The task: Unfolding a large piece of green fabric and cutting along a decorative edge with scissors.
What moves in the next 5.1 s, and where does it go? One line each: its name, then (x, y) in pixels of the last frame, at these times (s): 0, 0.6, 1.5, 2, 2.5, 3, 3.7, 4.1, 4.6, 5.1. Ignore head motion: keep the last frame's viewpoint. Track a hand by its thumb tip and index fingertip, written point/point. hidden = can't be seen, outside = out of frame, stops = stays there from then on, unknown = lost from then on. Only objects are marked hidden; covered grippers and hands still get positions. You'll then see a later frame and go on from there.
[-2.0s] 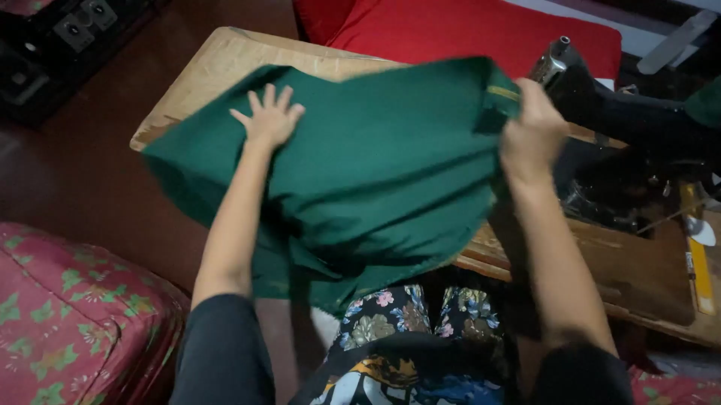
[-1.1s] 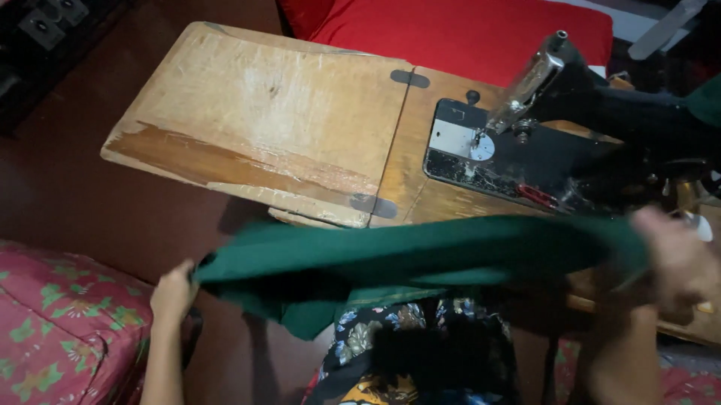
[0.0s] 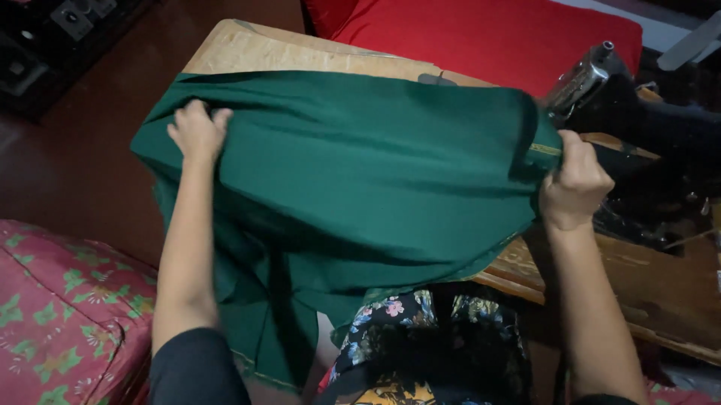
large green fabric with gold edge: (332, 191) (300, 183) (287, 174) (277, 174) (312, 162) (334, 163) (307, 151) (316, 144) (336, 154) (326, 149)
left hand: (226, 110)/(206, 111) (170, 100)/(148, 99) (240, 99)/(210, 85) (236, 146)/(203, 133) (331, 60)/(296, 47) (338, 122)/(325, 89) (294, 70)/(273, 61) (320, 56)/(304, 54) (235, 159)/(217, 143) (282, 75)/(270, 61)
right hand: (570, 156)/(560, 134) (450, 128)/(446, 119) (357, 253)/(347, 248) (378, 190)/(384, 193) (449, 120)/(450, 117) (435, 284)/(440, 239) (443, 127)/(452, 96) (370, 251)/(350, 214) (529, 252)/(550, 247) (485, 238)/(479, 233)

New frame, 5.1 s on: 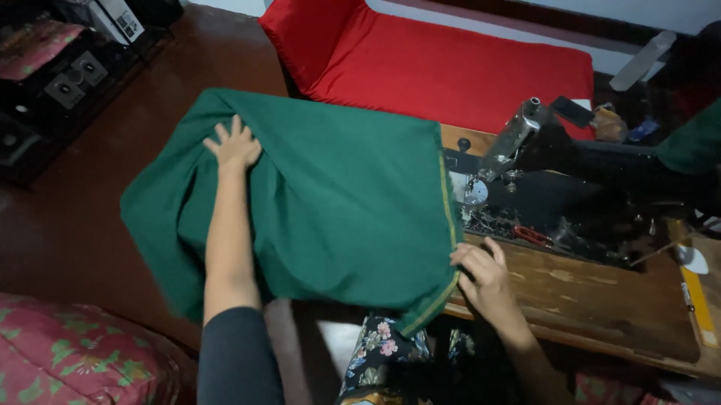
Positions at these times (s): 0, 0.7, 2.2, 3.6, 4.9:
large green fabric with gold edge: (304, 202) (285, 186) (274, 189) (312, 190) (287, 196)
large metal scissors: hidden hidden hidden (592, 319) (312, 293)
left hand: (261, 136)/(250, 124) (280, 185)/(265, 170) (400, 318)/(411, 271) (387, 274)/(400, 257) (347, 305)/(337, 303)
right hand: (461, 272)/(455, 269) (417, 254)/(416, 249) (383, 185)/(388, 154) (670, 338)/(644, 332) (378, 297)/(385, 307)

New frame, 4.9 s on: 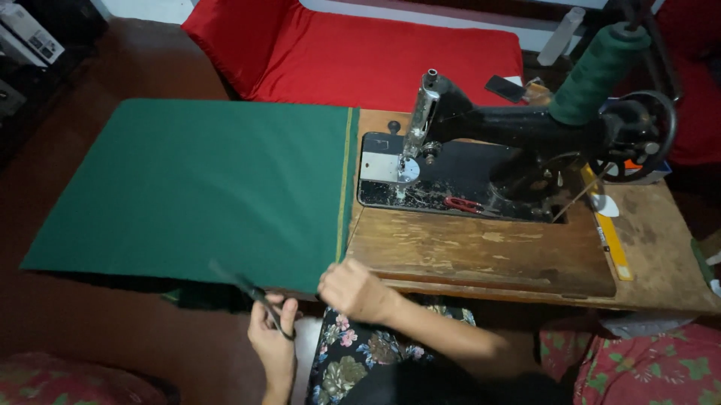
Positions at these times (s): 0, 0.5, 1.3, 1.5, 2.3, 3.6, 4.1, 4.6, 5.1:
large metal scissors: (254, 294) (243, 315) (255, 320) (300, 377) (322, 342) (320, 345) (318, 346) (318, 347) (314, 352)
left hand: (292, 299)/(282, 299) (291, 305)/(268, 308) (298, 326)/(282, 320) (306, 381)/(301, 360) (322, 359)/(323, 330) (322, 359)/(323, 338) (326, 364)/(325, 340) (323, 361)/(322, 334) (327, 363)/(322, 341)
right hand: (317, 285)/(326, 294) (341, 311)/(337, 315) (324, 313)/(329, 319) (324, 313)/(331, 319) (326, 311)/(329, 312) (323, 314)/(320, 313) (321, 314)/(319, 314) (319, 319)/(319, 323) (318, 319)/(332, 328)

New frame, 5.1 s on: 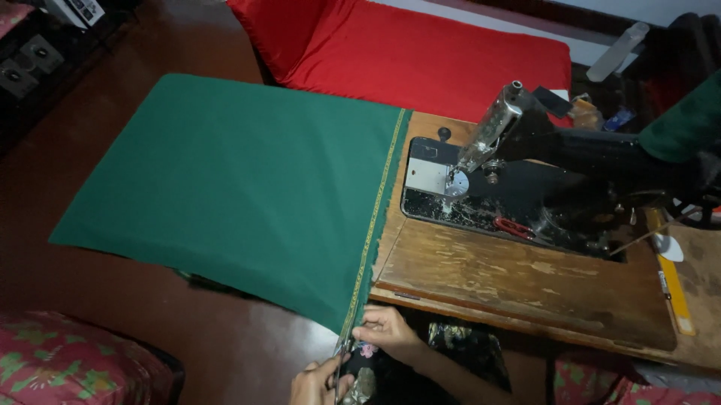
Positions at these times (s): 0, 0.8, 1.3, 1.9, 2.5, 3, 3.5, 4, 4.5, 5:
large green fabric with gold edge: (244, 191) (243, 189) (244, 185) (245, 183) (246, 183) (248, 186) (248, 182) (247, 182) (246, 176) (249, 176)
large metal scissors: (339, 360) (339, 347) (341, 336) (338, 336) (338, 326) (325, 340) (324, 333) (321, 331) (261, 350) (194, 276)
left hand: (352, 374)/(348, 350) (346, 357)/(347, 338) (348, 358)/(346, 343) (345, 354)/(345, 341) (343, 349)/(345, 335) (332, 357)/(327, 338) (333, 355)/(331, 338) (329, 349)/(327, 337) (272, 346)/(277, 345) (249, 262)/(227, 269)
right hand: (352, 330)/(365, 341) (348, 339)/(367, 349) (350, 341)/(367, 350) (351, 350)/(370, 351) (353, 360)/(377, 360) (354, 385)/(370, 386) (353, 385)/(372, 384) (352, 389)/(375, 385) (361, 386)/(376, 385) (374, 388)/(373, 388)

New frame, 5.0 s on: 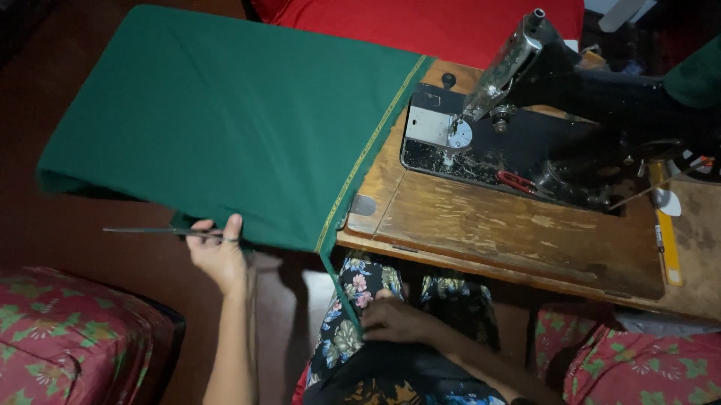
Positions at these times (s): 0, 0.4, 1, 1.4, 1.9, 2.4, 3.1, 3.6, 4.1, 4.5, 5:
large green fabric with gold edge: (231, 126) (249, 146) (247, 147) (245, 147) (244, 146) (243, 148) (243, 147) (244, 150) (244, 158) stops
large metal scissors: (178, 232) (198, 296) (199, 288) (258, 323) (317, 321) (323, 315) (323, 312) (323, 308) (324, 301) stops
left hand: (236, 218)/(212, 225) (247, 284)/(227, 290) (245, 281)/(226, 285) (275, 311)/(268, 310) (314, 345)/(319, 326) (322, 330)/(329, 314) (325, 326)/(329, 312) (324, 321)/(329, 312) (324, 321)/(324, 313) (326, 319)/(327, 305) (314, 323)/(326, 302)
right hand: (364, 339)/(364, 339) (350, 317)/(351, 261) (325, 289)/(341, 291) (331, 298)/(349, 302) (332, 300)/(343, 307) (331, 305)/(342, 309) (330, 308)/(348, 310) (331, 309)/(356, 308) (329, 316)/(343, 314) (328, 323)/(340, 322) (321, 329)/(339, 324)

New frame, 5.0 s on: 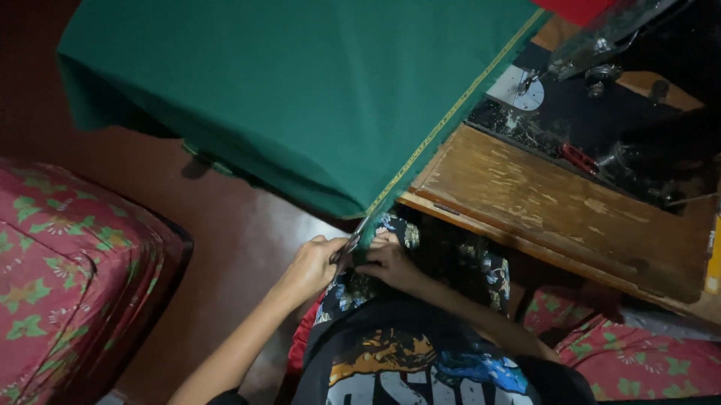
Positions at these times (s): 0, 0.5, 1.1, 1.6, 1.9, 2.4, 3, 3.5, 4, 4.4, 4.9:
large green fabric with gold edge: (295, 79) (298, 72) (300, 70) (299, 71) (300, 70) (300, 73) (302, 72) stops
large metal scissors: (351, 241) (354, 234) (358, 225) (357, 218) (359, 217) (362, 211) (363, 212) (364, 212) (358, 219) (249, 161) (210, 152)
left hand: (339, 265)/(354, 246) (335, 259)/(351, 246) (347, 247)/(350, 242) (351, 240)/(351, 234) (353, 240)/(347, 241) (346, 235)/(347, 232) (350, 231)/(350, 230) (344, 237)/(353, 221) (325, 256)/(334, 234) (294, 156)/(269, 153) (264, 164)/(243, 169)
right hand: (346, 272)/(364, 270) (352, 276)/(367, 272) (353, 281)/(365, 274) (354, 286)/(364, 281) (353, 286)/(361, 279) (352, 292)/(360, 283) (354, 294)/(351, 289) (357, 296)/(356, 290) (354, 303)/(358, 293) (369, 309)/(383, 309) (380, 252)/(384, 220)

